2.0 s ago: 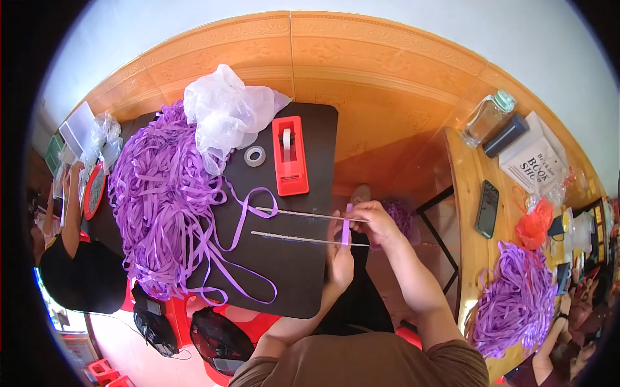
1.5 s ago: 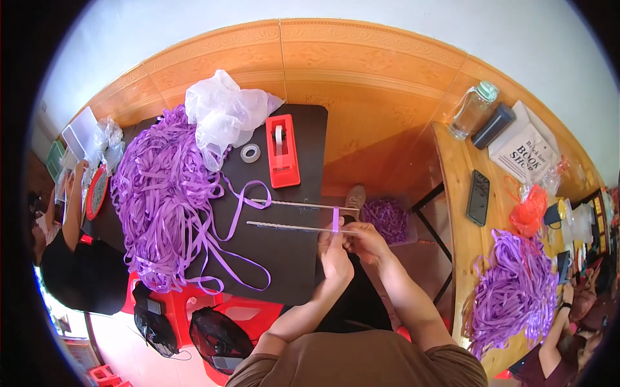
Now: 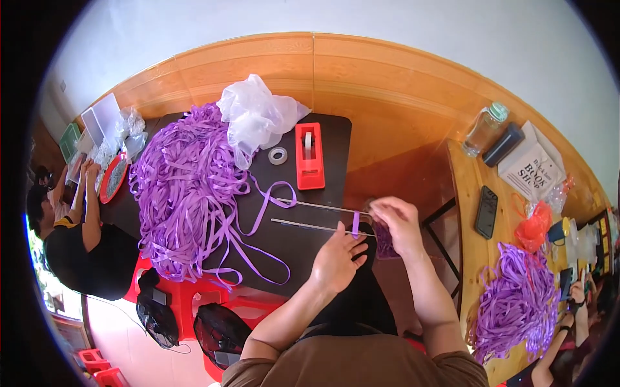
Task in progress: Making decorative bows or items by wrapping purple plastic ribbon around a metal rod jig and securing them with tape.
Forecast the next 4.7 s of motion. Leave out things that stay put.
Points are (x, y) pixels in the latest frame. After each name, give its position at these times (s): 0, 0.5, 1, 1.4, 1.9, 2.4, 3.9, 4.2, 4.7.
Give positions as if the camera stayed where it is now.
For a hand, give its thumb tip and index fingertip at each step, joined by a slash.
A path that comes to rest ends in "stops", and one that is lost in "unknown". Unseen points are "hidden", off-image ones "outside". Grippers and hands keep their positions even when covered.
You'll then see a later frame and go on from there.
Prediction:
piece of clear tape: hidden (311, 158) (312, 169) (315, 176) (328, 185) hidden hidden hidden hidden
right hand: (377, 208)/(373, 206) (311, 162)/(314, 169) (315, 175)/(316, 180) (315, 183)/(318, 184) (330, 191)/(333, 192) (365, 225)/(367, 225) (353, 224)/(364, 222) (368, 231)/(367, 231) (359, 230)/(352, 230)

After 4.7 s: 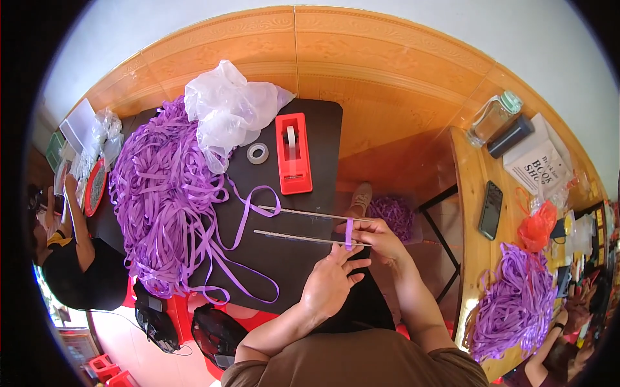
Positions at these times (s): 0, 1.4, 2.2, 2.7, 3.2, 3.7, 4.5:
purple ribbon strip: (349, 233) (350, 233) (348, 232) (348, 232) (348, 232) (393, 235) hidden
left hand: (331, 247)/(357, 244) (332, 246)/(357, 243) (328, 244)/(357, 244) (330, 244)/(358, 245) (333, 246)/(357, 244) (338, 287)/(353, 278) (246, 198)/(242, 193)
right hand: (352, 234)/(345, 234) (352, 231)/(348, 202) (351, 226)/(343, 202) (360, 232)/(352, 199) (352, 223)/(348, 206) (402, 222)/(399, 214) (406, 232)/(409, 219)

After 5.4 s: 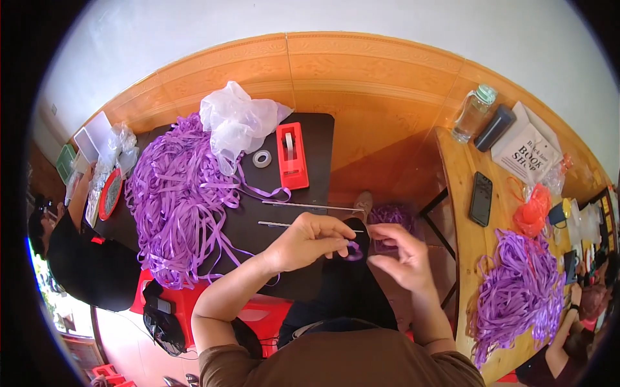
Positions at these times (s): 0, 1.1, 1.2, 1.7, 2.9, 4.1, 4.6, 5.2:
purple ribbon strip: (354, 251) (364, 264) (364, 264) (362, 261) (347, 221) (353, 241) (354, 269) (359, 273)
left hand: (345, 243)/(353, 238) (360, 266)/(364, 270) (360, 268)/(364, 272) (356, 265)/(361, 272) (329, 180)/(343, 164) (351, 218)/(363, 202) (356, 264)/(367, 261) (359, 279)/(364, 283)
right hand: (375, 257)/(379, 229) (375, 261)/(375, 253) (375, 262)/(374, 254) (382, 253)/(380, 242) (356, 279)/(354, 276) (374, 269)/(376, 257) (372, 267)/(368, 258) (369, 283)/(368, 275)

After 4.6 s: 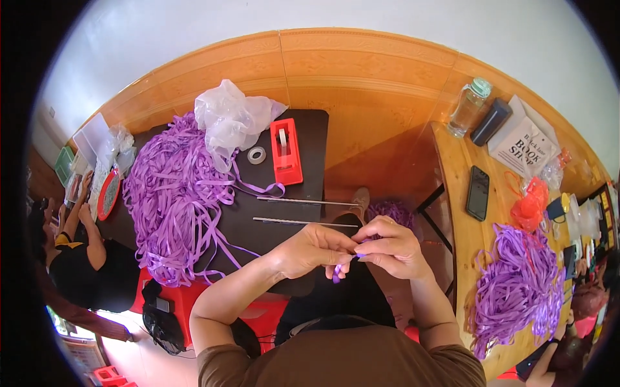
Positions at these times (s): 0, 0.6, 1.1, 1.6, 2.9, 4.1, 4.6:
purple ribbon strip: (347, 263) (352, 268) (358, 258) (362, 255) (351, 226) (341, 239) (336, 259)
left hand: (348, 258)/(359, 255) (351, 274)/(356, 277) (353, 275)/(353, 273) (347, 259)/(351, 251) (351, 236)/(354, 232) (344, 269)/(345, 268) (334, 302)/(336, 304)
right hand: (364, 261)/(360, 251) (361, 277)/(359, 269) (368, 271)/(365, 266) (364, 257)/(363, 245) (353, 192)/(348, 187) (321, 246)/(324, 248) (334, 299)/(332, 300)

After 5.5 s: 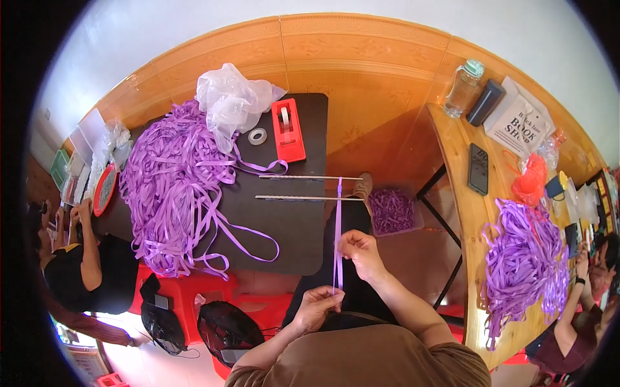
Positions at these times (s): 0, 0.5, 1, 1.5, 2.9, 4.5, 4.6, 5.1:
left hand: (339, 296)/(342, 294) (339, 299)/(349, 299) (328, 298)/(335, 293) (332, 298)/(337, 291) (330, 300)/(335, 297) (343, 265)/(341, 264) (343, 266)/(341, 268) (346, 273)/(344, 275)
right hand: (339, 246)/(341, 245) (334, 266)/(338, 266) (338, 281)/(341, 281) (337, 292)/(340, 291) (340, 289)/(341, 292) (335, 310)/(340, 310) (337, 307)/(341, 307) (348, 230)/(342, 223)

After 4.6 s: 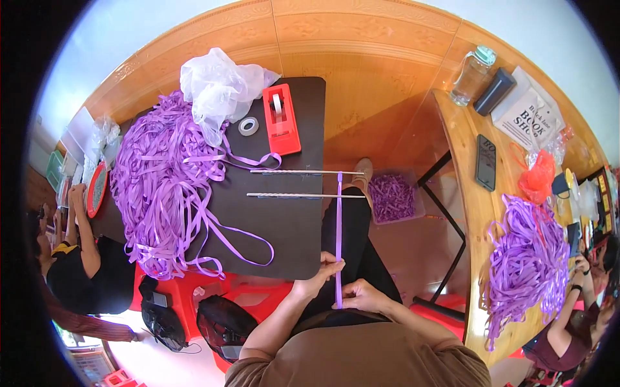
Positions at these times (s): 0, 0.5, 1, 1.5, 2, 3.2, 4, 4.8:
purple ribbon strip: (339, 240) (341, 236) (345, 228) (345, 223) (345, 221) (342, 225) (339, 162) (338, 167)
left hand: (342, 263)/(340, 265) (346, 271)/(343, 273) (336, 244)/(346, 239) (338, 180)/(352, 171) (332, 178)/(343, 171) (331, 184)/(334, 172) (338, 190)/(347, 185) (336, 187)/(334, 177)
right hand: (336, 306)/(340, 305) (348, 228)/(341, 221) (347, 248)/(342, 240) (347, 254)/(343, 246) (350, 254)/(344, 246) (344, 256)/(340, 248) (338, 148)/(336, 150) (334, 154)/(334, 159)

